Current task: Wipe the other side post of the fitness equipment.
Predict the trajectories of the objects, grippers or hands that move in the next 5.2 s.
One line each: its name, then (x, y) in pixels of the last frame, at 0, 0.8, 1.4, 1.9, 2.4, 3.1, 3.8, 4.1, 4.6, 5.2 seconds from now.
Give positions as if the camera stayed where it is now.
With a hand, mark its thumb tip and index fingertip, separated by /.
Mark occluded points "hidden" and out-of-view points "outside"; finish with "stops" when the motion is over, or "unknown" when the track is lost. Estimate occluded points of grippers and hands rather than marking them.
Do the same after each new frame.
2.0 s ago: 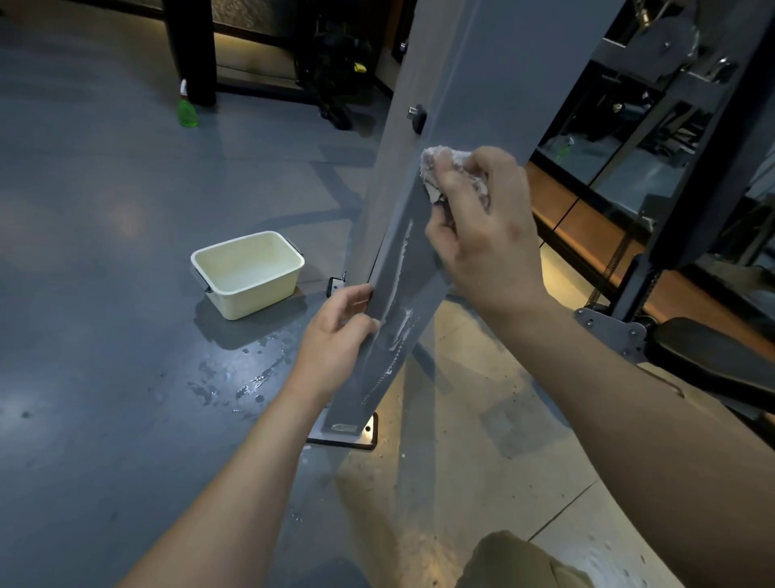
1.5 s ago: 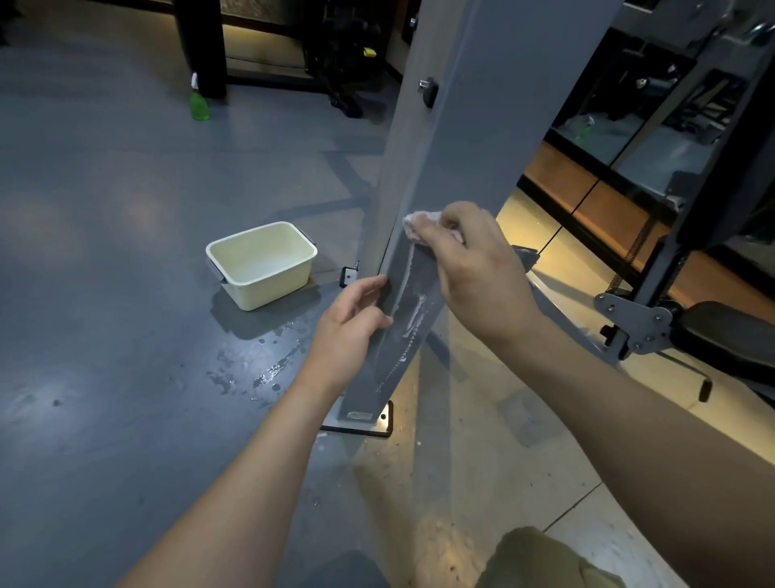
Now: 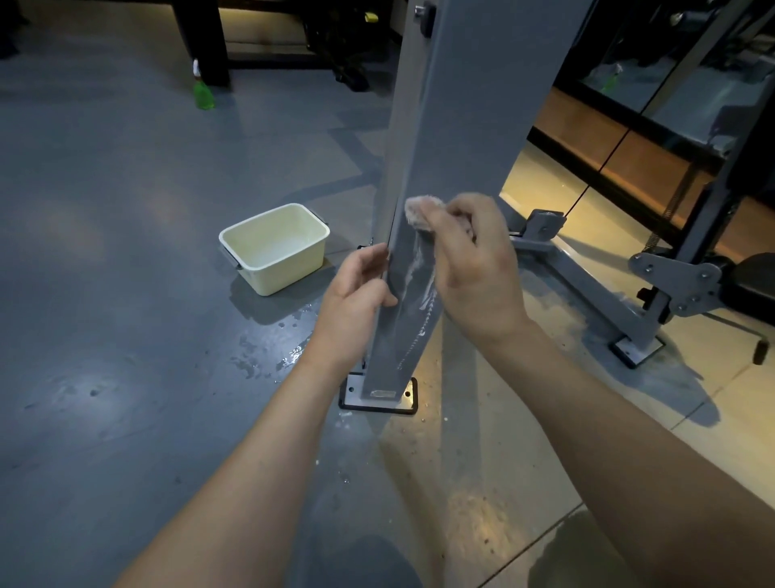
small pale rag: (426, 213) (407, 269) (446, 218) (437, 208) (441, 223) (402, 273) (415, 273) (412, 289) (423, 295) (431, 296)
left hand: (386, 300)/(390, 255) (386, 317)/(393, 269) (389, 310)/(396, 268) (384, 313)/(391, 268) (387, 310)/(394, 268) (377, 321)/(385, 272) (369, 311)/(385, 277) (370, 318)/(389, 282) (386, 293)/(365, 296) (401, 280)/(387, 260)
right hand: (449, 226)/(428, 201) (428, 279)/(408, 260) (455, 232)/(447, 211) (454, 225)/(441, 201) (457, 224)/(444, 195) (410, 279)/(399, 269) (423, 283)/(414, 262) (412, 304)/(402, 286) (433, 305)/(420, 288) (445, 297)/(435, 287)

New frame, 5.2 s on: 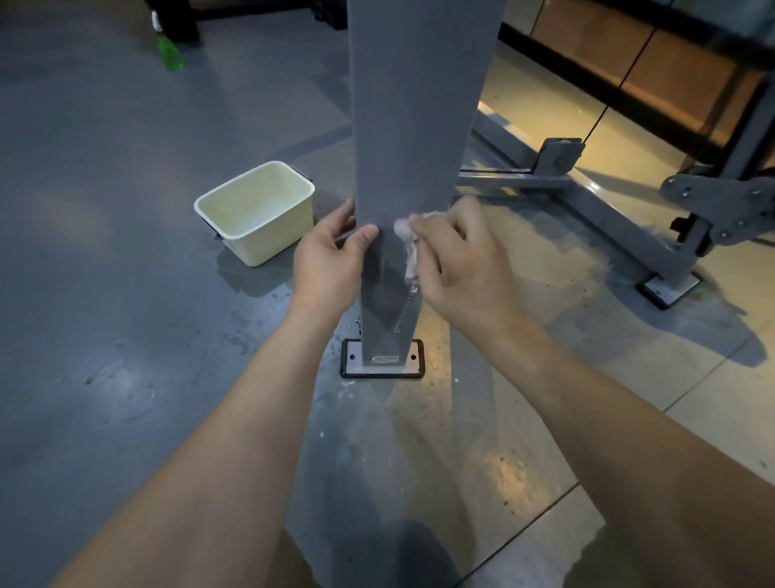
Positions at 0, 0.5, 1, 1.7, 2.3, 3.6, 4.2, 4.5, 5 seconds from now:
small pale rag: (412, 240) (409, 228) (436, 222) (417, 265) (419, 267) (397, 294) (388, 293) (398, 325) (391, 326)
left hand: (375, 225)/(361, 204) (373, 223)/(372, 221) (366, 226)/(337, 243) (367, 227)/(335, 246) (364, 244)/(337, 259) (363, 251)/(328, 264) (366, 251)/(335, 271) (360, 308)/(355, 309) (374, 327)/(374, 328)
right hand: (429, 240)/(417, 228) (419, 228)/(417, 228) (466, 226)/(453, 224) (432, 264)/(429, 261) (436, 274)/(429, 266) (411, 316)/(405, 305) (394, 303)/(390, 299) (395, 305)/(402, 307) (394, 309)/(385, 322)

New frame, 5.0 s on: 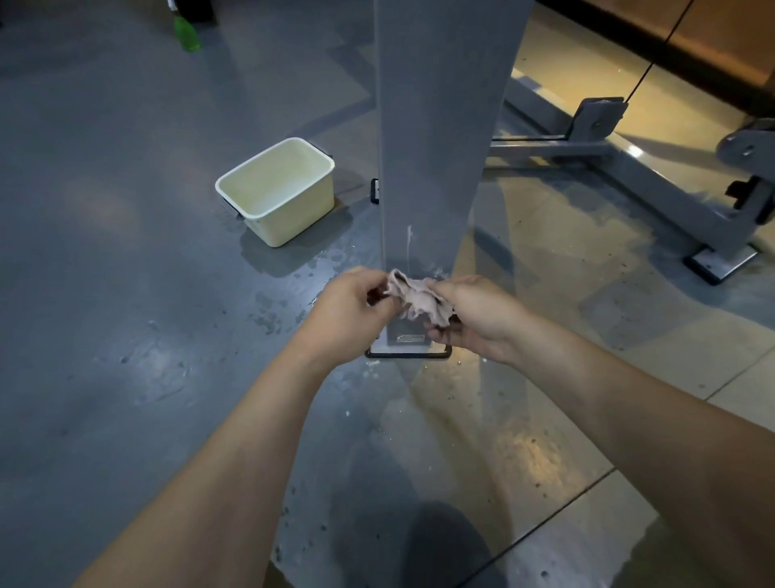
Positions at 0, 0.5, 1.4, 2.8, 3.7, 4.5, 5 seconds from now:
small pale rag: (419, 299) (399, 303) (411, 320) (423, 303) (445, 325) (425, 299) (432, 292)
left hand: (401, 300)/(401, 302) (379, 297)/(389, 305) (390, 305)/(395, 288) (404, 288)/(411, 303) (388, 277)/(377, 253) (390, 257)/(392, 242) (392, 255)/(392, 236)
right hand: (422, 281)/(412, 296) (411, 274)/(407, 291) (420, 277)/(415, 260) (435, 291)/(414, 292) (443, 332)/(455, 324) (418, 296)/(430, 299) (427, 292)/(437, 296)

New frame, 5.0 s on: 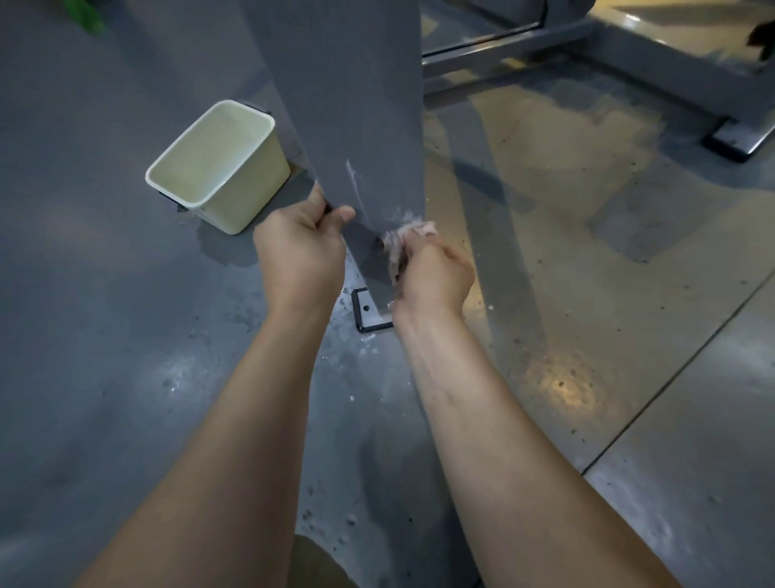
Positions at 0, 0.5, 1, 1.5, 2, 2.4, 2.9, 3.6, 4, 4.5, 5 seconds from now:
small pale rag: (404, 244) (407, 227) (401, 186) (388, 197) (390, 148) (366, 184) (351, 197) (375, 235) (364, 230) (363, 235) (371, 265)
left hand: (342, 208)/(337, 183) (341, 208)/(340, 187) (339, 211)/(353, 209) (324, 202)/(335, 189) (325, 203)/(341, 184) (319, 212)/(338, 187) (288, 189)/(305, 196) (318, 223)/(315, 221) (319, 242)/(320, 222) (323, 281)/(350, 217) (315, 292)/(336, 215)
right hand: (399, 245)/(410, 247) (414, 214)/(425, 224) (415, 175)/(420, 189) (394, 190)/(397, 195) (396, 177)/(388, 173) (381, 215)/(364, 208) (375, 222)/(355, 210) (395, 267)/(367, 245) (382, 257)/(360, 240) (379, 253)/(362, 238) (385, 279)/(371, 271)

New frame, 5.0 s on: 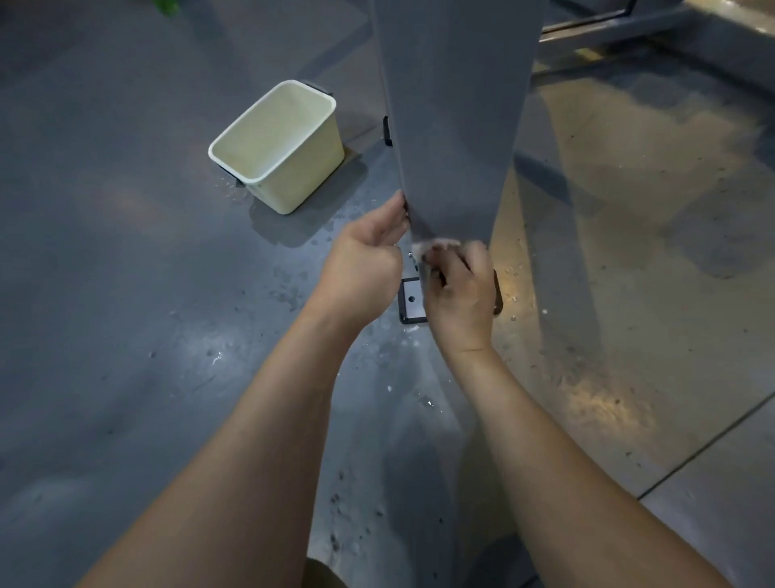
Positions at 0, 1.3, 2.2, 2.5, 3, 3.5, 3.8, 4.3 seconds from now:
small pale rag: (432, 252) (456, 264) (435, 215) (399, 271) (357, 253) (393, 186) (398, 207) (394, 160)
left hand: (377, 273)/(405, 195) (393, 271)/(423, 183) (340, 200)/(345, 183) (373, 258)/(382, 272) (348, 242)/(334, 252) (391, 208)/(381, 158) (389, 216)/(398, 184) (387, 183)/(380, 133)
right hand: (445, 268)/(432, 258) (454, 278)/(473, 262) (441, 227)/(429, 223) (411, 241)/(403, 251) (420, 170)/(438, 190) (443, 152)/(469, 171) stops

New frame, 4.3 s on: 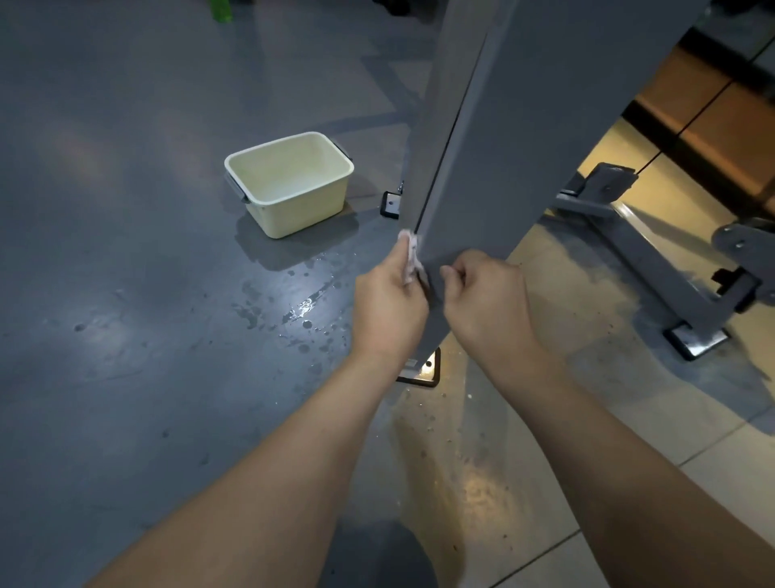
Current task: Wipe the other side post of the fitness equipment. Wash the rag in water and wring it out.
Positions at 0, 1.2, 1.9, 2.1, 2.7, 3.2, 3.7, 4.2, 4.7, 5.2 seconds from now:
small pale rag: (412, 256) (293, 367) outside outside outside outside (295, 160) (282, 189) (289, 179) (285, 166)
left hand: (402, 270)/(408, 233) (266, 357)/(290, 347) outside outside outside outside (267, 150)/(271, 159) (276, 188)/(277, 190) (283, 174)/(288, 182) (289, 181)/(286, 169)
right hand: (450, 264)/(459, 282) (354, 343)/(342, 329) outside outside outside (317, 12)/(305, 14) (319, 161)/(322, 164) (284, 185)/(281, 196) (307, 168)/(313, 180) (287, 154)/(280, 173)

